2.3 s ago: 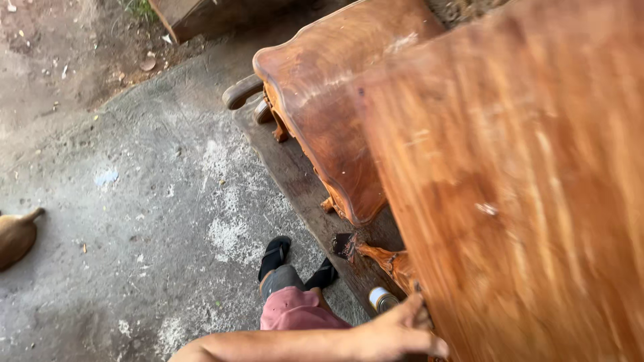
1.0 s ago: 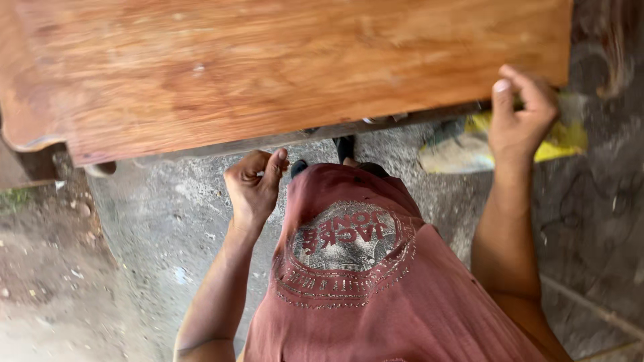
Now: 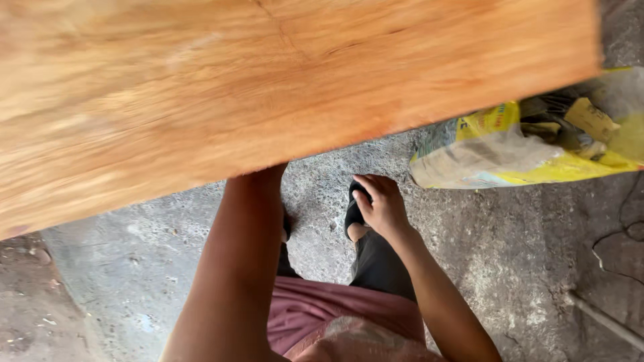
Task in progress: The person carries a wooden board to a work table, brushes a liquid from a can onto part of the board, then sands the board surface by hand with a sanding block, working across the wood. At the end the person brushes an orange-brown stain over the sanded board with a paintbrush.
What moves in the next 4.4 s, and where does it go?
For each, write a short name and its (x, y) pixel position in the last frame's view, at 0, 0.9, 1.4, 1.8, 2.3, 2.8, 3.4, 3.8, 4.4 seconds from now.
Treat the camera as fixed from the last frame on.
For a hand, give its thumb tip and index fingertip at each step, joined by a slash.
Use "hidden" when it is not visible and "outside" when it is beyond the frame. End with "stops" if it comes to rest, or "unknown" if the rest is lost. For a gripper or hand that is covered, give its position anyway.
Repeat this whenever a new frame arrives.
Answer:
small yellow-labelled tin can: hidden hidden (525, 44) hidden hidden hidden (519, 64) stops
round metal can lid: hidden hidden (535, 44) hidden hidden hidden (537, 57) stops
narrow putty knife with orange tip: hidden hidden hidden hidden hidden hidden (430, 181) (595, 93) hidden
folded piece of sandpaper: hidden (299, 208) (381, 176) (310, 178) (277, 197) (243, 217) (392, 226) (480, 160) (533, 114)
flat dark scraper plate: hidden hidden hidden hidden hidden hidden (408, 185) (507, 100) (560, 23)
left hand: (296, 84)/(284, 81) (287, 208)/(284, 201) (364, 179)/(365, 170) (295, 167)/(296, 160) (239, 169)/(239, 165) (248, 180)/(247, 176) (393, 191)/(408, 183) (483, 108)/(496, 94) (546, 58)/(531, 65)
right hand: (348, 186)/(348, 169) (343, 170)/(349, 146) (512, 46)/outside (449, 102)/(464, 79) (298, 82)/(297, 68) (307, 147)/(309, 143) (436, 205)/(445, 198) (583, 114)/(598, 105) unknown

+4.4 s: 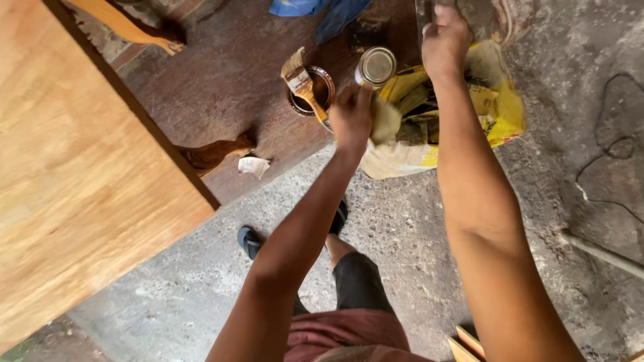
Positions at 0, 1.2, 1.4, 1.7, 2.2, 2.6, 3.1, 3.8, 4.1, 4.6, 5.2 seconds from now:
folded piece of sandpaper: (384, 121) outside outside outside outside outside outside outside outside outside (286, 228)
left hand: (370, 69)/(367, 75) outside outside outside outside outside outside outside outside outside (279, 230)/(286, 208)

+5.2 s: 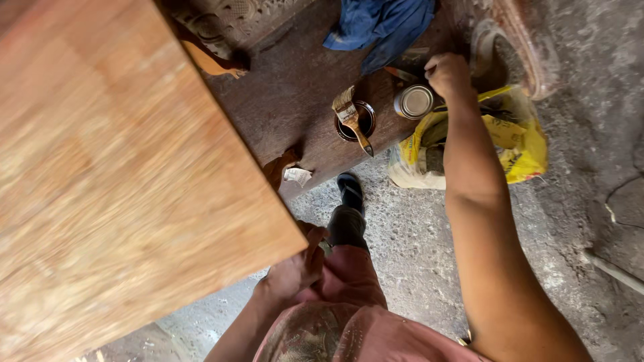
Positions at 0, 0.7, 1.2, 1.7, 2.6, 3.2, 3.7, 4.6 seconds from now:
small yellow-labelled tin can: (414, 103) (416, 104) (433, 114) (3, 313) outside outside outside outside
round metal can lid: (417, 101) (420, 100) (437, 113) outside outside outside outside outside
narrow putty knife with orange tip: (404, 75) (489, 55) (508, 150) (267, 206) outside outside outside outside
folded piece of sandpaper: (324, 246) (383, 128) hidden hidden outside hidden hidden hidden
left hand: (318, 247)/(325, 231) (416, 110)/(430, 66) (443, 142)/(421, 77) (60, 327)/outside outside outside outside outside
right hand: (421, 67)/(418, 60) (474, 85)/(489, 88) (493, 179)/(497, 172) (296, 226)/(293, 219) outside outside outside (23, 177)/(11, 160)

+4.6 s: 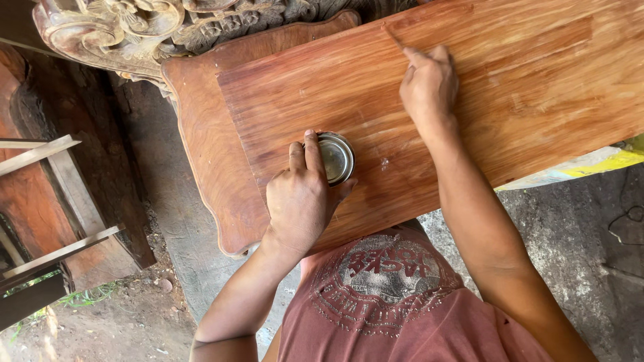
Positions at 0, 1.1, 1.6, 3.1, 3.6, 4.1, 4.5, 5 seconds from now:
narrow putty knife with orange tip: (399, 42) (367, 44) (364, 42) (339, 45) (345, 52) (338, 27) (401, 25) outside
right hand: (410, 66)/(411, 50) (383, 66)/(380, 52) (376, 64)/(378, 54) (350, 70)/(346, 56) (358, 70)/(352, 54) (355, 28)/(351, 24) (402, 33)/(408, 29) (428, 15)/(428, 10)

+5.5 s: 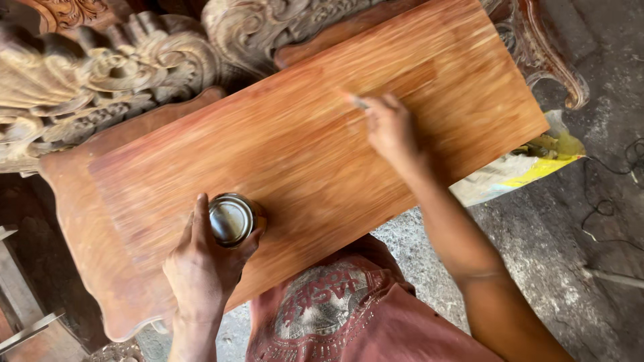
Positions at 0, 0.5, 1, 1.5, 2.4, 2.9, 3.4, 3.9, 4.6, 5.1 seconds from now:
small yellow-labelled tin can: (235, 220) (353, 145) (354, 143) (351, 142) (349, 149) (348, 152) (347, 153) (344, 152) (386, 158) (416, 162)
round metal can lid: (228, 219) (348, 145) (348, 143) (346, 142) (331, 136) (332, 138) (331, 139) (334, 137) (389, 144) (428, 148)
narrow putty knife with orange tip: (358, 103) (439, 31) (432, 20) (404, 30) (391, 120) (364, 136) (364, 129) (372, 127) (331, 139) (408, 134)
folded piece of sandpaper: hidden hidden hidden hidden (317, 208) (315, 207) (315, 206) (319, 205) (309, 251) (324, 238)
left hand: (261, 233)/(201, 193) (361, 170)/(314, 133) (360, 167)/(310, 133) (359, 161)/(311, 132) (354, 149)/(314, 126) (356, 154)/(318, 126) (357, 154)/(316, 128) (358, 154)/(312, 127) (305, 204)/(277, 197) (321, 236)/(317, 206)
right hand: (369, 110)/(361, 99) (449, 44)/(444, 34) (435, 32)/(427, 22) (423, 45)/(412, 32) (408, 130)/(372, 126) (383, 122)/(360, 123) (383, 121)/(369, 120) (395, 113)/(374, 108) (307, 185)/(308, 114) (397, 173)/(415, 121)

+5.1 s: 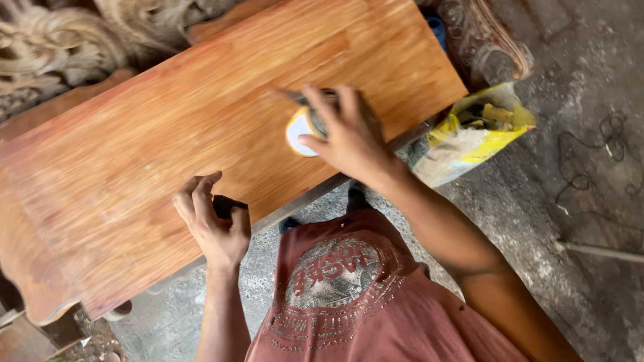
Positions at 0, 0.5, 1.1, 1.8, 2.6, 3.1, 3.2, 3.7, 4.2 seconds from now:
small yellow-labelled tin can: (312, 127) (497, 72) (447, 87) (467, 94) hidden hidden hidden hidden hidden
round metal can lid: (324, 113) (508, 65) (495, 74) (475, 88) hidden hidden hidden hidden hidden
narrow putty knife with orange tip: (298, 98) (517, 43) (445, 77) (473, 86) hidden hidden hidden hidden hidden
folded piece of sandpaper: (229, 208) (371, 132) (416, 101) (400, 148) (426, 106) (341, 161) (297, 186) (367, 121) (427, 58)
left hand: (229, 207)/(217, 176) (365, 142)/(360, 123) (412, 109)/(400, 86) (347, 187)/(339, 174) (223, 129)/(190, 115) (228, 132)/(191, 117) (228, 132)/(192, 117) (240, 107)/(202, 94) (243, 107)/(204, 94)
right hand: (307, 142)/(310, 86) (481, 74)/(515, 44) (432, 90)/(449, 64) (420, 138)/(412, 137) (419, 112)/(421, 93) (338, 159)/(327, 142) (311, 185)/(304, 172) (332, 149)/(326, 138) (385, 84)/(384, 63)

